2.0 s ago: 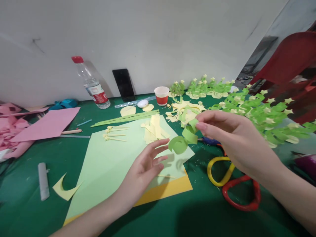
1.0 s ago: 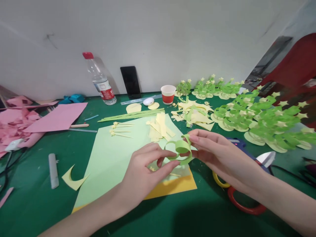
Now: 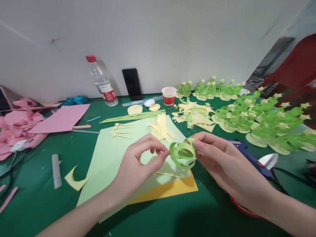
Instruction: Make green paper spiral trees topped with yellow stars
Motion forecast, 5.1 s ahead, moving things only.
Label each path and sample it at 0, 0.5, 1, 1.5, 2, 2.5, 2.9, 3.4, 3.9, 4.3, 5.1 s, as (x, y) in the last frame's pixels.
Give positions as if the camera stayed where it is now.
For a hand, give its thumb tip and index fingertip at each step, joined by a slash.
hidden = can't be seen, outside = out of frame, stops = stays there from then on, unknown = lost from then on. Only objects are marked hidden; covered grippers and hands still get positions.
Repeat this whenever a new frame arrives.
green paper spiral strip: (183, 153) (186, 157) (172, 145) (169, 159) (182, 142) (180, 134) (180, 139) (176, 145) (172, 163) (173, 170) (191, 145)
left hand: (168, 153)/(170, 161) (177, 161)/(173, 164) (153, 143)/(154, 150) (171, 161)/(170, 163) (152, 134)/(159, 128) (175, 150)/(164, 142) (163, 151)/(175, 154) (163, 149)/(167, 159) (170, 155)/(171, 161) (176, 150)/(177, 150) (181, 162)/(182, 159)
right hand: (189, 142)/(193, 151) (191, 150)/(192, 158) (198, 137)/(200, 147) (179, 157)/(172, 155) (190, 140)/(193, 147) (189, 137)/(191, 142) (188, 139)/(191, 147) (180, 138)/(181, 149) (180, 157)/(173, 158) (176, 157)/(178, 164) (205, 122)/(207, 128)

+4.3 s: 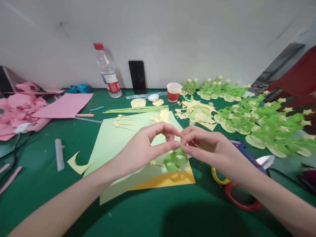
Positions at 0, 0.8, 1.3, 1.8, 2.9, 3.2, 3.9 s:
green paper spiral strip: (176, 159) (195, 138) (202, 136) (197, 180) (187, 145) (188, 141) (193, 149)
yellow paper star on a stick: (160, 165) (160, 165) (165, 166) (173, 150) (185, 122) (187, 126) (191, 137)
left hand: (180, 141)/(181, 142) (184, 153)/(184, 151) (162, 168)/(162, 165) (165, 142)/(164, 150) (189, 130)/(187, 135) (188, 135)/(189, 139) (194, 139)/(196, 147)
right hand: (180, 148)/(181, 154) (212, 116)/(213, 122) (208, 128)/(211, 134) (196, 171)/(197, 175) (191, 137)/(194, 147) (190, 136)/(194, 141) (195, 136)/(197, 143)

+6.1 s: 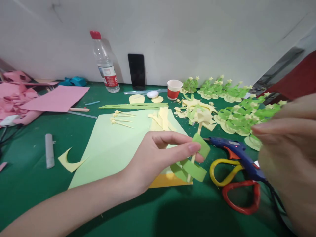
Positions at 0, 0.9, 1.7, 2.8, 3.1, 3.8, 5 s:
green paper spiral strip: (191, 163) (189, 157) (177, 163) (184, 154) (183, 153) (180, 157) (181, 154)
yellow paper star on a stick: (197, 142) (190, 134) (177, 150) (190, 137) (190, 135) (187, 139) (184, 141)
left hand: (202, 145)/(204, 158) (199, 139)/(193, 154) (179, 151)/(178, 157) (191, 150)/(188, 151) (190, 149)/(193, 151) (190, 151)/(189, 153) (186, 150)/(183, 152)

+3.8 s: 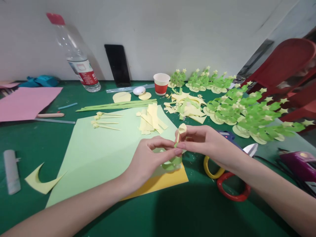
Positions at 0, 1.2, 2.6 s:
green paper spiral strip: (173, 159) (174, 155) (174, 152)
blue hot glue gun: (228, 138) (228, 138) (214, 132)
right hand: (174, 145)/(180, 148) (222, 140)/(226, 138) (213, 149)/(228, 154)

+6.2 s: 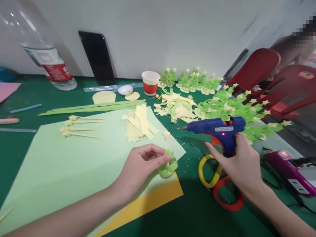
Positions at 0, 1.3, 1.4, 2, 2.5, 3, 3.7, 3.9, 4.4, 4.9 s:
green paper spiral strip: (167, 165) (197, 189) (195, 194) (201, 188) (204, 192) (202, 193) (198, 198) (195, 198) (186, 184) (179, 168)
yellow paper star on a stick: (166, 145) (192, 141) (192, 141) (196, 150) (201, 156) (202, 156) (206, 160) (207, 162) (207, 161) (194, 145)
blue hot glue gun: (221, 130) hidden hidden hidden hidden hidden (215, 141) stops
left hand: (177, 156)/(168, 160) (200, 177)/(201, 182) (199, 177)/(202, 181) (203, 178)/(204, 183) (204, 181)/(208, 182) (206, 182)/(206, 180) (206, 188)/(207, 188) (204, 187)/(204, 193) (202, 185)/(201, 189) (192, 169)/(193, 176)
right hand: (206, 143)/(221, 142) (201, 166)/(213, 175) (202, 164)/(213, 174) (206, 150)/(214, 161) (210, 150)/(211, 158) (207, 148)/(206, 153) (199, 152)/(206, 147) (200, 154)/(206, 147) (203, 158)/(210, 149) (198, 154)/(210, 154)

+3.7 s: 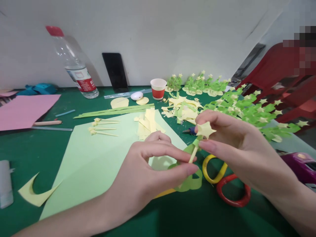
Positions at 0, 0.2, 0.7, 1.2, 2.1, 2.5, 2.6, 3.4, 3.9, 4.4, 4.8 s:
green paper spiral strip: (189, 172) (188, 173) (182, 164) (177, 153) (176, 156) (176, 174) (179, 174) (176, 173) (175, 169) (172, 160) (124, 163)
yellow paper star on a stick: (197, 147) (197, 148) (197, 148) (188, 136) (192, 137) (190, 142) (189, 143) (189, 144) (188, 145) (175, 135) (116, 151)
left hand: (196, 167)/(197, 167) (196, 167)/(195, 171) (195, 166)/(194, 168) (187, 153)/(186, 157) (189, 158)/(166, 164) (158, 123)/(177, 137) (164, 128)/(184, 142) (174, 141)/(184, 171) (169, 140)/(184, 165) (129, 134)/(130, 147) (84, 156)/(95, 169)
right hand: (191, 141)/(197, 138) (192, 142)/(196, 137) (194, 145)/(198, 138) (190, 142)/(200, 143) (181, 149)/(184, 155) (180, 162)/(183, 166) (178, 163)/(182, 169) (173, 169)/(184, 173) (174, 161)/(181, 169) (170, 145)/(173, 154) (117, 154)/(122, 157)

